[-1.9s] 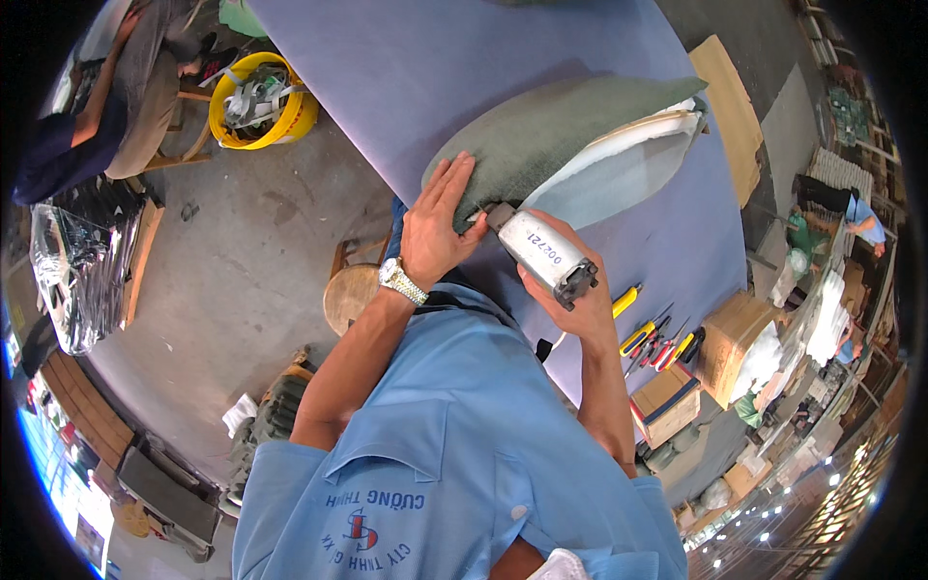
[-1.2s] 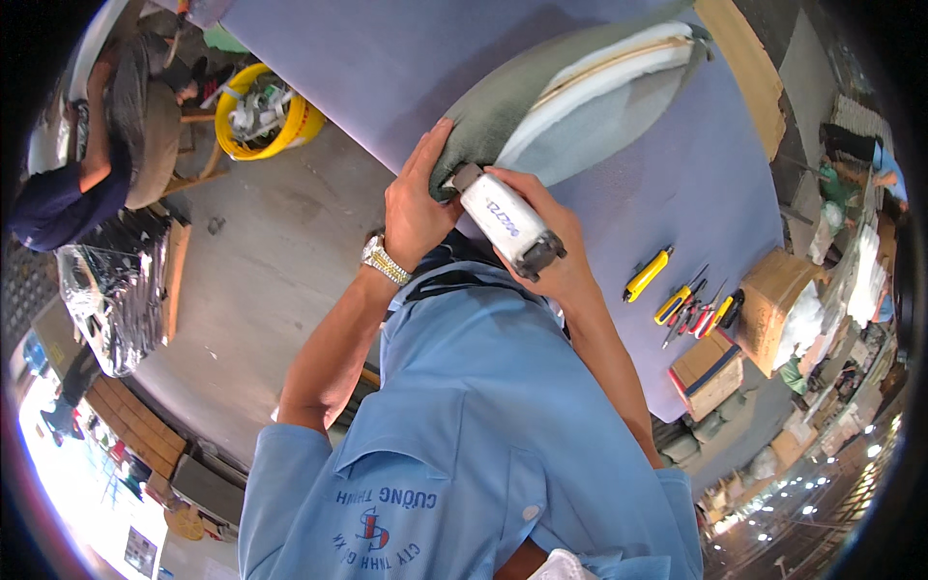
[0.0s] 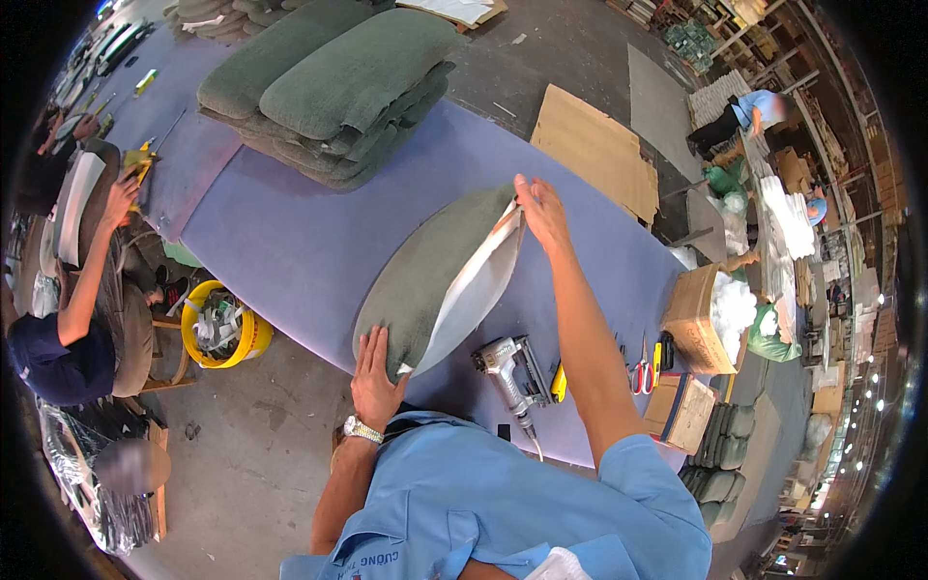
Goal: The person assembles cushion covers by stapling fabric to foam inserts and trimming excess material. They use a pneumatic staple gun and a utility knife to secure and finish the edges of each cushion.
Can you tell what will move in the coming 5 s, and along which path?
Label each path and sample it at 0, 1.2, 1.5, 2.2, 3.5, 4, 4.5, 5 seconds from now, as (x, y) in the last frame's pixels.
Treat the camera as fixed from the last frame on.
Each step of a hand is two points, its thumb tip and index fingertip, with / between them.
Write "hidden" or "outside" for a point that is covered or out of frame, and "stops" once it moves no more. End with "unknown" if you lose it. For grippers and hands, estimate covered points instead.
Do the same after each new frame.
green fabric-covered cushion panel: (439, 283) (466, 363) (473, 361) (464, 362) (457, 378) (431, 370) (440, 371) (456, 373)
silver pneumatic staple gun: (510, 374) (510, 374) (510, 374) (510, 374) (510, 374) (539, 373) (604, 408) (540, 406)
left hand: (407, 372)/(380, 329) (455, 395)/(483, 340) (450, 385)/(493, 346) (449, 387)/(502, 358) (495, 376)/(505, 331) (507, 374)/(512, 334) (507, 376)/(512, 337) (499, 381)/(514, 337)
right hand: (517, 183)/(522, 197) (494, 373)/(504, 384) (494, 371)/(500, 384) (500, 378)/(501, 386) (524, 387)/(529, 381) (508, 403)/(524, 369) (578, 434)/(585, 418) (519, 423)/(528, 408)

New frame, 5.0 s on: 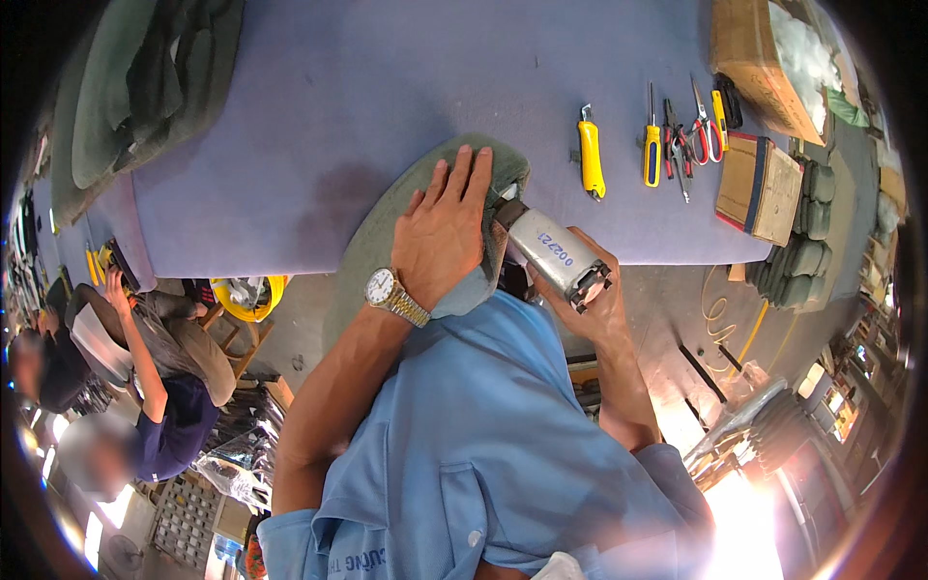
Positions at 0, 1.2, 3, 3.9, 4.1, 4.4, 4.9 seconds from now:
silver pneumatic staple gun: (551, 252) (540, 242) (559, 251) (546, 253) (542, 262) (544, 273) (533, 267)
left hand: (491, 219)/(484, 152) (489, 214)/(483, 149) (484, 232)/(472, 166) (479, 228)/(467, 162) (477, 225)/(460, 160) (470, 228)/(456, 162) (438, 253)/(421, 179)
right hand: (533, 275)/(542, 249) (528, 279)/(529, 242) (526, 270)/(548, 233) (521, 280)/(530, 253) (517, 277)/(525, 252) (516, 286)/(520, 264) (506, 274)/(510, 244)

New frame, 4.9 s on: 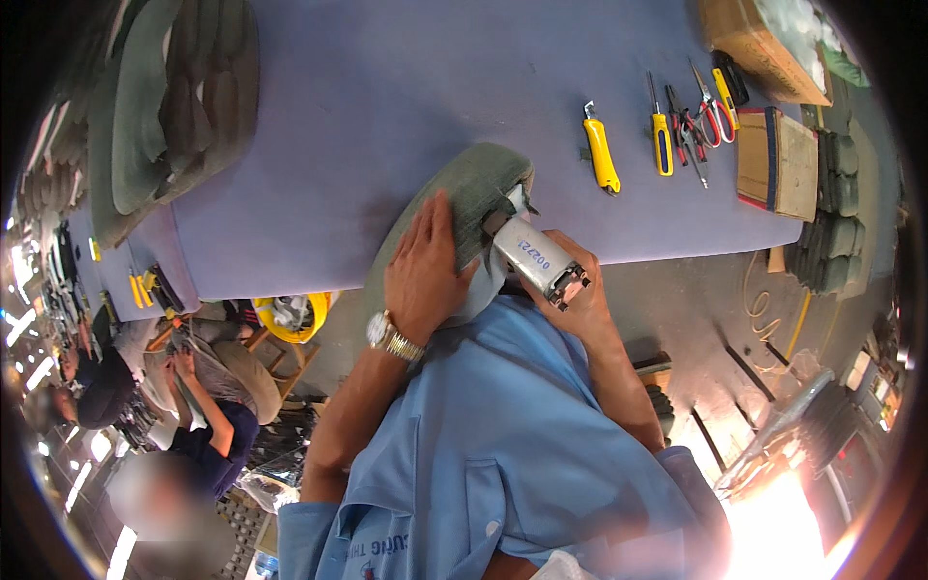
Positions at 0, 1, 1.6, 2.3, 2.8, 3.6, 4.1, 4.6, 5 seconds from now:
green fabric-covered cushion panel: (447, 244) (474, 236) (470, 220) stops
silver pneumatic staple gun: (536, 258) (588, 208) (586, 229) (585, 234) (582, 238) (569, 236) (567, 245) (564, 255) (564, 261)
left hand: (460, 260)/(436, 191) (516, 186)/(498, 137) (516, 207)/(494, 144) (518, 209)/(498, 145) (517, 214)/(503, 142) (502, 225)/(480, 158) (497, 226)/(478, 159) (498, 229)/(480, 160) (490, 234)/(480, 159)
right hand: (525, 275)/(526, 245) (565, 232)/(574, 182) (565, 250)/(565, 195) (562, 255)/(567, 202) (557, 257)/(558, 203) (547, 253)/(554, 201) (547, 258)/(548, 208) (542, 267)/(544, 218) (541, 274)/(544, 225)

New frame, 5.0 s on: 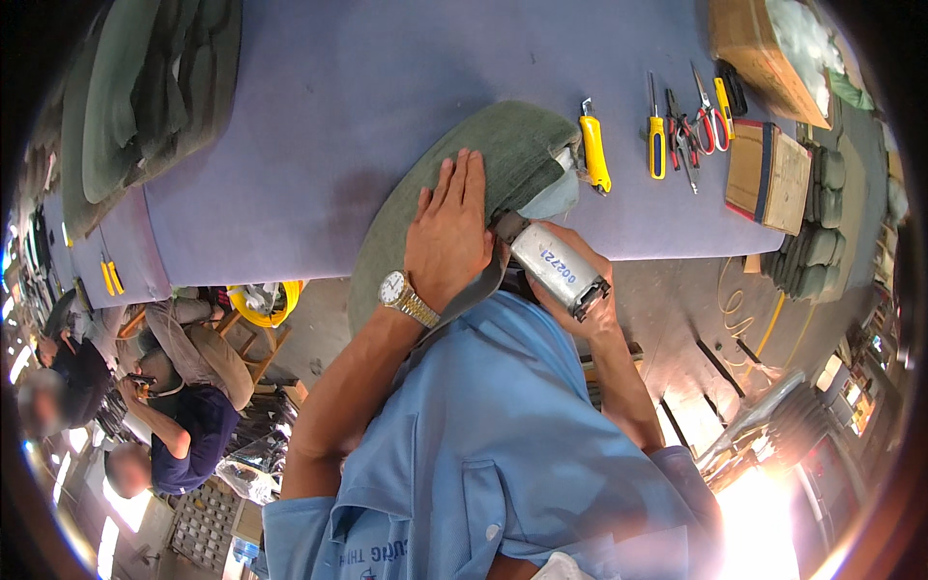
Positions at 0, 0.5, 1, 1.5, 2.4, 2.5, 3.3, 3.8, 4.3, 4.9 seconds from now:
green fabric-covered cushion panel: (457, 213) (457, 228) (455, 223) (453, 216) (448, 217) (451, 217) (469, 207) (466, 208) (488, 201) (481, 200)
silver pneumatic staple gun: (554, 264) (546, 256) (546, 253) (542, 270) (535, 275) (534, 283) (538, 247) (549, 228) (568, 245) (571, 253)
left hand: (477, 230)/(473, 152) (482, 222)/(481, 147) (477, 240)/(454, 169) (465, 245)/(450, 173) (459, 244)/(450, 172) (459, 246)/(451, 173) (466, 221)/(459, 156) (454, 172)/(460, 146) (491, 230)/(466, 159) (493, 231)/(467, 162)
right hand: (530, 275)/(536, 226) (520, 271)/(526, 220) (523, 268)/(529, 217) (519, 280)/(524, 234) (510, 289)/(517, 241) (511, 293)/(516, 246) (510, 269)/(517, 215) (525, 248)/(528, 195) (542, 261)/(547, 211) (543, 274)/(545, 216)

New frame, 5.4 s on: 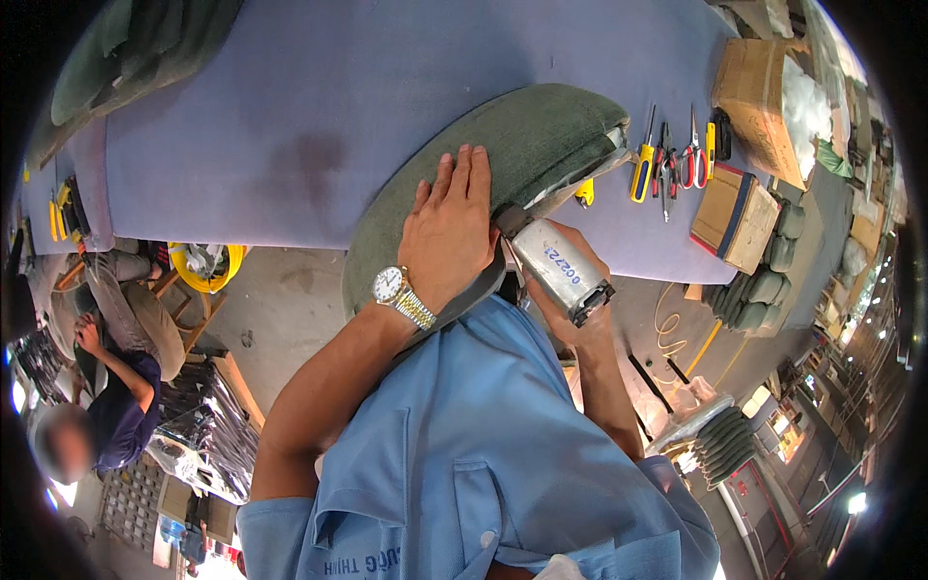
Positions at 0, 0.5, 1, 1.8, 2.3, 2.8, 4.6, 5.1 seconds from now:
green fabric-covered cushion panel: (476, 188) (477, 192) (449, 174) (452, 183) (449, 180) (450, 179) (440, 170) (439, 162)
silver pneumatic staple gun: (557, 264) (548, 269) (486, 233) (533, 240) (533, 254) (519, 261) (504, 260) (506, 252)
left hand: (482, 222)/(474, 149) (481, 220)/(477, 144) (431, 228)/(414, 147) (454, 227)/(425, 154) (450, 233)/(429, 155) (447, 231)/(427, 157) (426, 248)/(387, 175) (429, 243)/(391, 170)
right hand: (525, 278)/(536, 224) (517, 284)/(528, 228) (473, 264)/(477, 198) (504, 260)/(511, 208) (506, 267)/(502, 213) (500, 276)/(495, 221) (485, 275)/(476, 216) (488, 269)/(472, 213)

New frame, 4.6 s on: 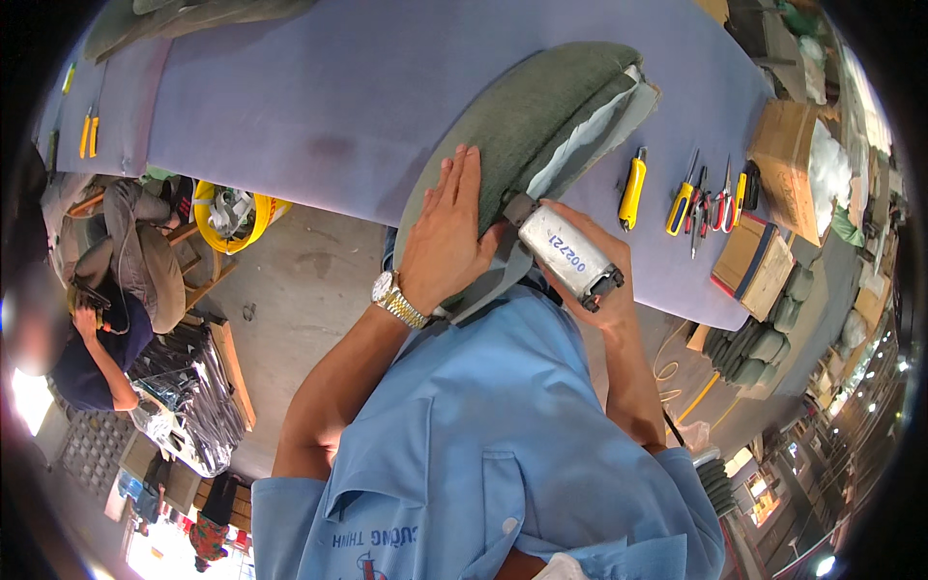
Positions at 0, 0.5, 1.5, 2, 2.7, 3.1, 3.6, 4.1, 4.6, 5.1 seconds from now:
green fabric-covered cushion panel: (519, 157) (519, 150) (517, 155) (513, 148) (518, 152) (519, 150) (515, 156) (490, 147) (492, 138) (503, 138)
silver pneumatic staple gun: (566, 249) (569, 243) (556, 257) (539, 245) (548, 267) (538, 277) (533, 281) (487, 263) (529, 254) (517, 279)
left hand: (489, 228)/(469, 149) (491, 225)/(474, 146) (489, 223)/(481, 140) (483, 242)/(451, 157) (474, 246)/(449, 167) (475, 245)/(447, 169) (473, 244)/(449, 168) (453, 263)/(426, 157) (460, 244)/(427, 174) (456, 255)/(416, 180)
right hand: (544, 261)/(549, 204) (547, 257)/(544, 200) (538, 271)/(532, 214) (521, 261)/(522, 201) (526, 276)/(523, 220) (520, 290)/(518, 226) (514, 293)/(513, 233) (474, 281)/(462, 221) (512, 273)/(500, 216) (505, 300)/(496, 229)

